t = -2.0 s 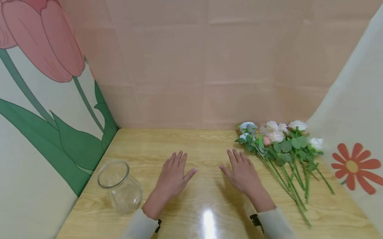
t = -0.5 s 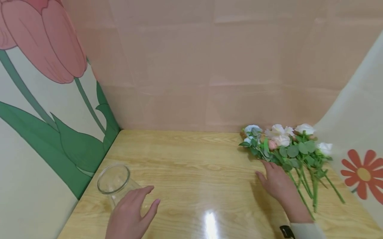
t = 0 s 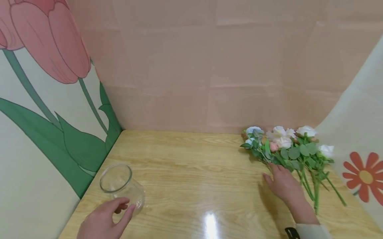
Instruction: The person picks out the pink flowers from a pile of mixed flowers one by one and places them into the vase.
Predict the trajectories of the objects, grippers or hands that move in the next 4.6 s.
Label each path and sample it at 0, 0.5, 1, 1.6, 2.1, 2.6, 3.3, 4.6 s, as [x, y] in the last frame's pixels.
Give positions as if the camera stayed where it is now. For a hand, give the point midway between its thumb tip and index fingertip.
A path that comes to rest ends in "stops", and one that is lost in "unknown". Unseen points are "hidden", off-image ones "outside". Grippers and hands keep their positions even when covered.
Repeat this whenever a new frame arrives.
clear glass vase: [123, 190] [123, 190] [123, 190] [123, 191] [122, 191] [129, 188] [139, 189] [156, 192]
light blue flower with leafy stem: [265, 159] [265, 159] [265, 159] [266, 159] [266, 159] [264, 159] [256, 158] [239, 162]
left hand: [144, 205] [122, 200] [127, 188] [137, 181] [136, 180] [143, 179] [152, 180] [170, 184]
right hand: [276, 169] [278, 168] [281, 168] [284, 170] [285, 174] [285, 173] [272, 166] [252, 171]

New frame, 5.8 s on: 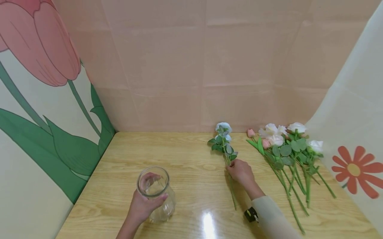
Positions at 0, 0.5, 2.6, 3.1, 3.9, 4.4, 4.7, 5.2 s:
clear glass vase: [157, 195] [159, 195] [167, 195] [167, 196] [171, 197] [175, 198] stops
pale pink rose with leafy stem: [287, 169] [287, 169] [286, 167] [282, 163] [255, 163] [243, 166] [236, 166] [233, 169]
left hand: [172, 185] [173, 185] [182, 187] [183, 187] [187, 188] [191, 189] stops
right hand: [238, 169] [242, 167] [293, 175] [288, 171] [264, 169] [253, 169] [247, 169] [244, 169]

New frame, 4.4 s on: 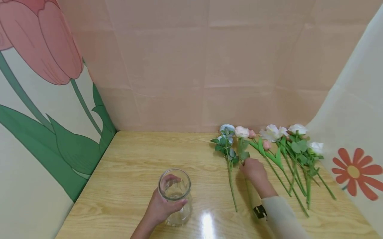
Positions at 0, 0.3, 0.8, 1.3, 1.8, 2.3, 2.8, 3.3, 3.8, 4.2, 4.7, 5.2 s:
clear glass vase: [176, 197] [176, 197] [176, 197] [177, 197] [180, 198] [181, 198] [183, 199] [184, 199] stops
pale pink rose with leafy stem: [245, 166] [238, 167] [234, 169] [235, 169] [238, 174] stops
pink tulip: [270, 163] [270, 163] [270, 163] [270, 163] [270, 163] [270, 163] [270, 163] [270, 162] [272, 159] [271, 157] [268, 153] [267, 151]
left hand: [192, 189] [192, 189] [193, 189] [192, 189] [195, 191] [197, 191] [198, 191] [199, 191] stops
right hand: [254, 170] [248, 169] [245, 169] [248, 170] [266, 168] [281, 168] [283, 170] [284, 171] [283, 169] [281, 167] [280, 163] [277, 159]

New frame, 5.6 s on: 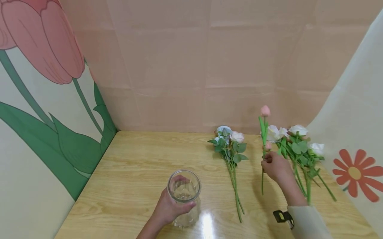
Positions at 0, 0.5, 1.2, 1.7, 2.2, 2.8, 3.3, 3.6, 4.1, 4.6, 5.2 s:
pink tulip: [264, 149] [260, 146] [256, 144] [251, 143] [244, 139] [237, 134] [232, 127] [228, 125] [224, 123] [218, 123] [210, 128]
right hand: [274, 158] [269, 158] [264, 157] [258, 158] [251, 157] [241, 155] [232, 152] [230, 151] [223, 149] [218, 149] [213, 155]

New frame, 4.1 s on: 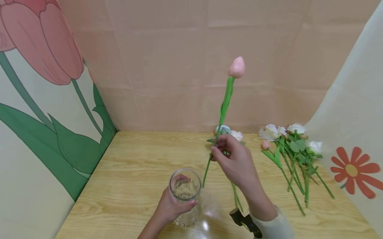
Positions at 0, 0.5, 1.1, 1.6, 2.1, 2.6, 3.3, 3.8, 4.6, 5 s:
pink tulip: [221, 121] [216, 122] [209, 126] [203, 133] [198, 138] [197, 143] [193, 151] [180, 172] stops
right hand: [221, 147] [217, 147] [211, 153] [208, 159] [204, 166] [204, 170] [203, 177] [202, 176] [202, 176] [212, 170]

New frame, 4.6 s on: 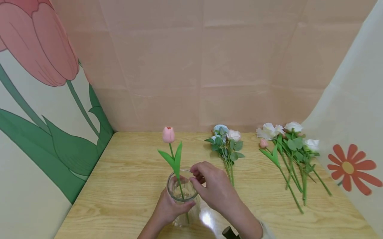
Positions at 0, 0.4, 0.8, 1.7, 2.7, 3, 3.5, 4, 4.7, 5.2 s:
right hand: [200, 176] [210, 170] [219, 168] [234, 167] [248, 167] [252, 167] [255, 167] [259, 167] [269, 166] [273, 166]

